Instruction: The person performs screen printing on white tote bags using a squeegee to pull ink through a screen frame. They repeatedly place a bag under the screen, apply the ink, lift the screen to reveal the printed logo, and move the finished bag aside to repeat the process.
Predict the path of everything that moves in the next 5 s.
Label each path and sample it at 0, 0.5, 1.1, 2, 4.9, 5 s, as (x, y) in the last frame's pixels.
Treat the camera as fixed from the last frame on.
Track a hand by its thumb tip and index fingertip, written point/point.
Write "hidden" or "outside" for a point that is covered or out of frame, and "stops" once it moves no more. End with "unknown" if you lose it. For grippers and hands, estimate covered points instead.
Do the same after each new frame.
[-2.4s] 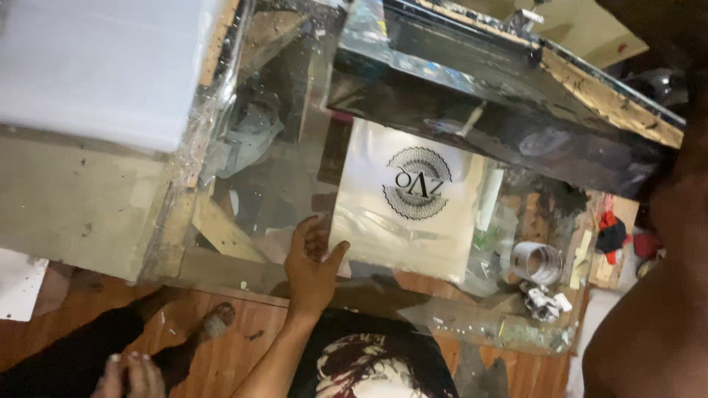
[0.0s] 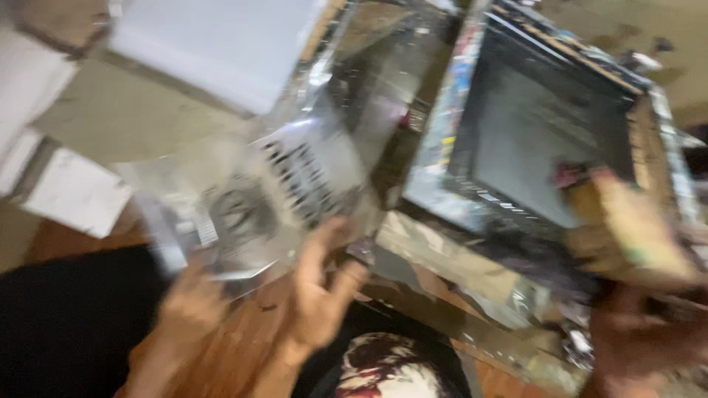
wooden squeegee: hidden (567, 146) (536, 121) (494, 225) hidden hidden
clear plastic bag: (426, 245) hidden hidden hidden (358, 172) (312, 161)
left hand: (350, 270)/(335, 230) (397, 294)/(374, 295) (395, 293)/(380, 293) (397, 275)/(393, 277) (275, 176)/(268, 149) (214, 166)/(203, 147)

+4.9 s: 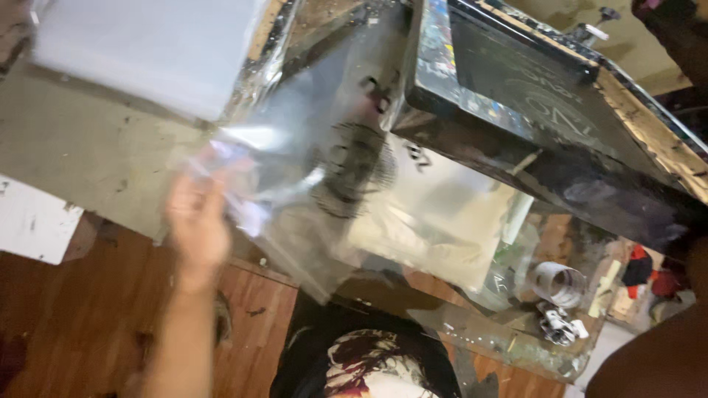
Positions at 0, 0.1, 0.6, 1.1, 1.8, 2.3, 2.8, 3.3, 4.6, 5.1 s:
paint-stained screen printing frame: hidden hidden (503, 140) (471, 153) (472, 154) (470, 150) (470, 153) (471, 151) (532, 132) (542, 122)
wooden squeegee: hidden hidden (554, 223) (467, 226) (481, 153) (507, 69) (463, 223) (482, 152) (678, 110) hidden
clear plastic bag: (321, 166) (274, 158) (204, 149) (119, 221) hidden hidden hidden hidden hidden hidden
clear plastic bag: (437, 216) (437, 216) (437, 216) (437, 216) (437, 216) (437, 216) (437, 216) (437, 216) (437, 216) (452, 195)
left hand: (228, 179)/(217, 151) (162, 173)/(147, 153) (205, 229)/(150, 217) (369, 271)/(366, 267) (374, 262)/(368, 278) (372, 262)/(347, 280) (372, 260)/(371, 267) (370, 259)/(374, 268) (391, 246)/(371, 211) (376, 225)/(373, 222)

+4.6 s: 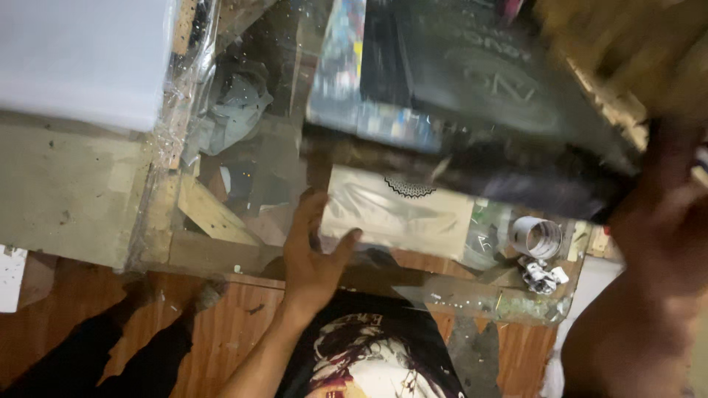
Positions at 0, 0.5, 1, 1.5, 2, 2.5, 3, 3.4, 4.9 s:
paint-stained screen printing frame: (481, 94) (489, 82) (497, 69) (476, 97) (455, 124) (432, 126) (429, 125) (427, 126) (508, 71)
wooden squeegee: (625, 50) hidden hidden hidden (489, 201) (428, 201) (435, 153) (450, 46) hidden
clear plastic bag: (398, 210) (409, 174) (409, 177) (216, 153) (178, 213) (178, 213) hidden hidden hidden
clear plastic bag: hidden hidden hidden (400, 204) hidden hidden hidden hidden (408, 179)
left hand: (355, 238)/(329, 204) (339, 216)/(336, 214) (346, 225)/(343, 207) (137, 238)/(101, 220) (351, 287)/(329, 286) (345, 256)/(342, 247) (344, 260)/(338, 252) (342, 261)/(324, 271) (336, 225)/(336, 218)

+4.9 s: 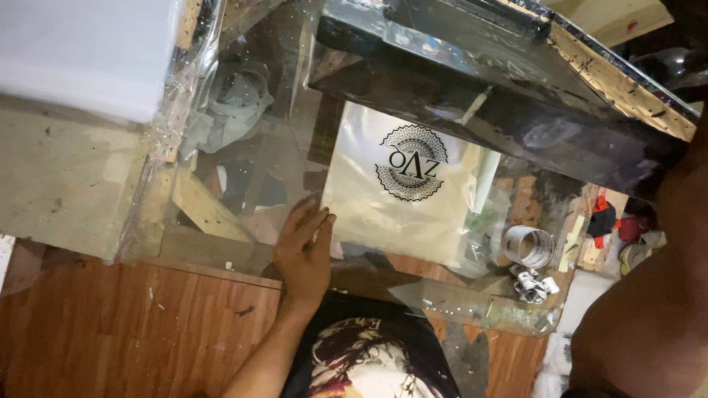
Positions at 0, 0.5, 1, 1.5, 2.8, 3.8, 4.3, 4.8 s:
paint-stained screen printing frame: (503, 83) (495, 82) (471, 100) (430, 130) (426, 131) (496, 81) (502, 76) hidden
wooden squeegee: hidden hidden hidden (453, 203) (455, 32) hidden hidden hidden
clear plastic bag: (403, 180) (328, 180) (124, 151) (113, 141) (113, 141) hidden hidden hidden
clear plastic bag: hidden (394, 204) (394, 204) (394, 204) (394, 204) (394, 204) (403, 177) (236, 174)
left hand: (330, 226)/(330, 218) (224, 200)/(223, 197) outside (351, 279)/(336, 268) (325, 266)/(302, 284) (338, 240)/(306, 210) (334, 223)/(332, 220) (111, 212)/(89, 211)
right hand: (681, 161)/(660, 135) (666, 170)/(659, 146) unknown

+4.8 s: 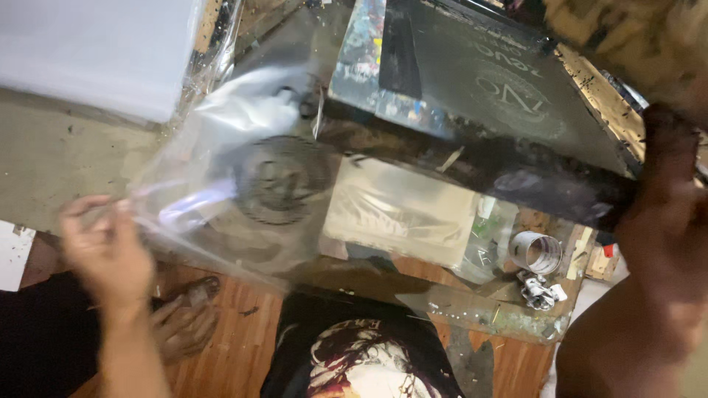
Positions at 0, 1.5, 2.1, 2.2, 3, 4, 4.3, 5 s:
paint-stained screen printing frame: hidden (434, 131) (432, 134) (432, 136) (433, 134) hidden hidden (503, 86)
wooden squeegee: hidden (433, 204) (435, 180) (438, 171) (456, 117) hidden hidden hidden
clear plastic bag: (400, 212) hidden hidden hidden hidden (410, 181) (406, 183) (410, 188)
left hand: (128, 211)/(108, 209) (349, 270)/(331, 269) (344, 262)/(338, 259) (345, 260)/(338, 257) (349, 263)/(309, 285) (340, 220)/(333, 217) (349, 218)/(348, 215) (352, 233)/(356, 220)

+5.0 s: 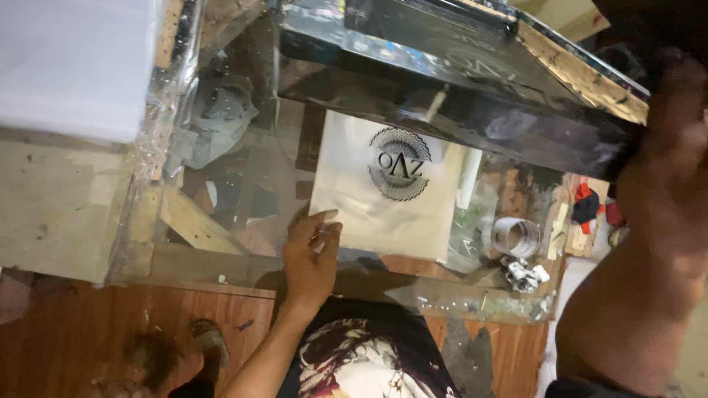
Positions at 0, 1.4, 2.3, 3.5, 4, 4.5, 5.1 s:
paint-stained screen printing frame: (465, 77) (414, 136) (412, 137) (461, 96) (464, 87) (468, 74) (443, 102)
wooden squeegee: hidden (444, 207) (418, 112) (584, 39) hidden hidden (564, 65)
clear plastic bag: (387, 185) (181, 231) hidden hidden hidden hidden hidden
clear plastic bag: hidden hidden hidden (380, 203) (385, 177) (386, 181) (182, 159)
left hand: (334, 234)/(336, 221) (343, 286)/(314, 290) (334, 273)/(320, 272) (328, 247)/(298, 218) (320, 229)/(318, 228) (324, 227)/(323, 202) (90, 266)/(49, 249)
right hand: (673, 76)/(670, 73) (444, 228)/(449, 192) (410, 135)/(408, 94) (619, 122)/(606, 111) unknown

